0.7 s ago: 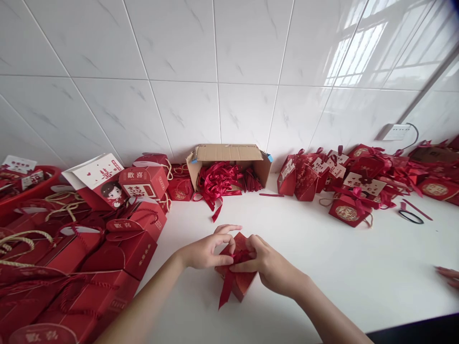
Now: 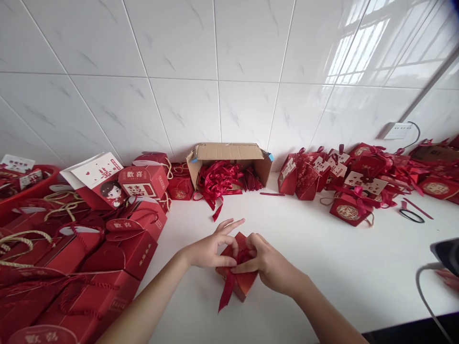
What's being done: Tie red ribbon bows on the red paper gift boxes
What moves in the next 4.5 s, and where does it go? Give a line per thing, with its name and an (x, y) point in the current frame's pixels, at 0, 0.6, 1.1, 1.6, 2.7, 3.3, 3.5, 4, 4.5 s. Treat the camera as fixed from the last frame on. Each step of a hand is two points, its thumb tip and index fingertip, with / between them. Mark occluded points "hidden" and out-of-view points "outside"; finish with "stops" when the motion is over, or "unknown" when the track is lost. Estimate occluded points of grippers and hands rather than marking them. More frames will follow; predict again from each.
red satin ribbon bow: (235, 264) (236, 263) (236, 263) (235, 261) (235, 259) (234, 260) (235, 263) (240, 260) (244, 256)
left hand: (236, 266)/(232, 261) (235, 260)/(230, 256) (241, 258)/(234, 254) (236, 251)/(231, 252) (238, 247)/(225, 255) (245, 250)/(245, 252) (244, 251)/(243, 255) (245, 253)/(241, 254) (244, 252)/(244, 251)
right hand: (248, 264)/(232, 274) (249, 265)/(231, 273) (246, 266)/(230, 271) (245, 264)/(228, 270) (247, 262)/(229, 270) (247, 261)/(236, 275) (249, 258)/(238, 269) (259, 246)/(257, 249) (253, 250)/(251, 247)

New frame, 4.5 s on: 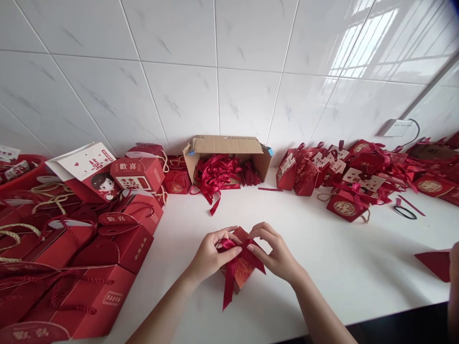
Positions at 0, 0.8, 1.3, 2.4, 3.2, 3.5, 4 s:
red gift box with gold picture: (240, 267) (241, 268) (240, 269) (241, 274) (242, 275) (243, 277) (244, 280)
left hand: (242, 247)/(241, 246) (244, 251)/(235, 255) (243, 254)/(239, 251) (245, 254)/(236, 258) (247, 257)/(239, 259) stops
right hand: (251, 246)/(249, 243) (254, 232)/(256, 240) (259, 240)/(254, 231) (253, 242)/(247, 239) (252, 237)/(256, 236) (254, 238)/(255, 235) (255, 244)/(262, 246)

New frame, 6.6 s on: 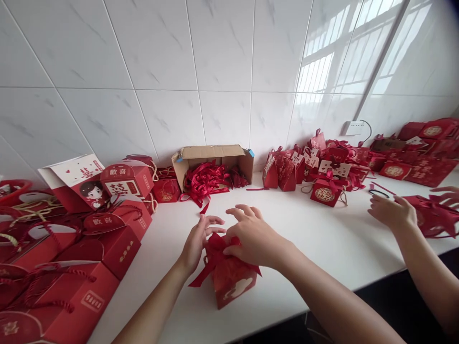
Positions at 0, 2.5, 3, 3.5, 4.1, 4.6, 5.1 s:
red gift box with gold picture: (233, 275) (302, 188) stops
red satin ribbon bow: (224, 252) (309, 180) stops
red gift box with rounded flaps: (128, 183) hidden (233, 219) stops
long red satin ribbon: hidden hidden hidden (204, 191) (253, 233) (260, 232) (259, 225)
right hand: (225, 252)/(230, 249) (264, 218)/(256, 213) (264, 218)/(256, 213) (261, 187)/(256, 188) (256, 172)/(256, 166) (264, 176)/(266, 173) (286, 155)/(287, 147)

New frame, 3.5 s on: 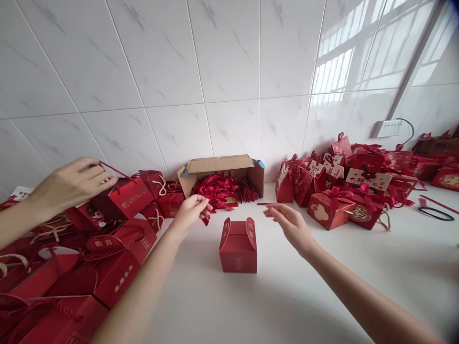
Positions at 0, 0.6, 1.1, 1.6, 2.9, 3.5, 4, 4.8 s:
long red satin ribbon: (205, 212) (263, 266) (272, 260) (271, 253) (264, 244) (275, 241) stops
right hand: (271, 210)/(265, 209) (265, 190)/(265, 181) (276, 191)/(279, 186) (302, 168)/(303, 159) (245, 220)/(249, 227) (254, 224)/(264, 230) (254, 226)/(266, 232) (247, 223)/(259, 231)

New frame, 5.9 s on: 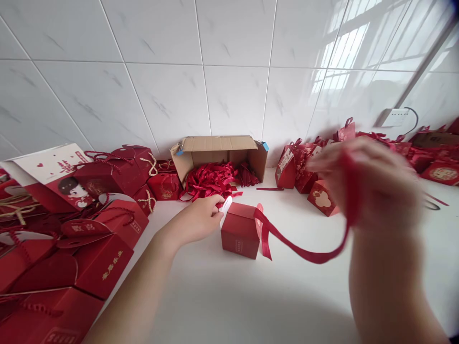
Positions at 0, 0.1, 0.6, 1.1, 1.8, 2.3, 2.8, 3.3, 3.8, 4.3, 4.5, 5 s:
red gift box with rounded flaps: (241, 232) (242, 232) (247, 239) (249, 241) (250, 242) (250, 242) (256, 244) stops
long red satin ribbon: (316, 257) (297, 255) (269, 233) (271, 235) (271, 236) (270, 236) (232, 214) (253, 218) (253, 219) (256, 219) (261, 222) (257, 226)
left hand: (223, 214)/(226, 209) (224, 214)/(227, 208) (224, 221)/(232, 209) (226, 225)/(234, 209) (233, 216)/(232, 219) (230, 214)/(229, 218) (174, 202)/(166, 201) (231, 220)/(226, 217) (233, 257)/(242, 237) (238, 222)/(235, 208) (245, 235)/(238, 235) (195, 224)/(174, 249)
right hand: (330, 154)/(300, 168) (265, 182)/(263, 190) (239, 213)/(241, 219) (240, 217)/(243, 221) (238, 213)/(241, 220) (239, 214)/(241, 221) (281, 219)/(275, 210) (292, 223)/(293, 222) (279, 246)/(271, 234) (301, 212)/(292, 204) (304, 207)/(295, 202) (308, 203)/(303, 196)

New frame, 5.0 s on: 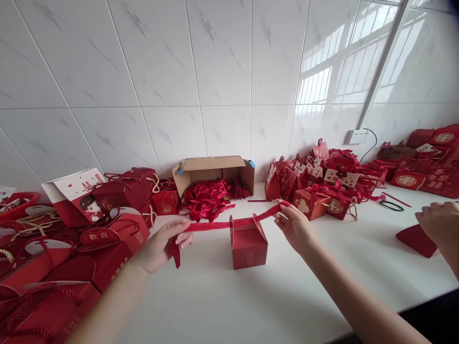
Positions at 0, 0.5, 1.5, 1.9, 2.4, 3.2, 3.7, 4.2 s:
long red satin ribbon: (240, 224) (245, 223) (243, 223) (242, 220) (207, 203) (202, 208) (202, 208) (205, 209)
left hand: (193, 222)/(177, 241) (162, 198)/(164, 206) (175, 206)/(171, 212) (179, 183)/(177, 182) (194, 160)/(189, 159) (194, 161)/(189, 159) (192, 165)/(186, 161) (209, 176)/(202, 169)
right hand: (280, 205)/(278, 200) (288, 196)/(290, 197) (296, 198)/(293, 192) (291, 183)/(290, 182) (256, 168)/(253, 169) (246, 173)/(240, 171) (252, 171)/(246, 169) (239, 174)/(235, 170)

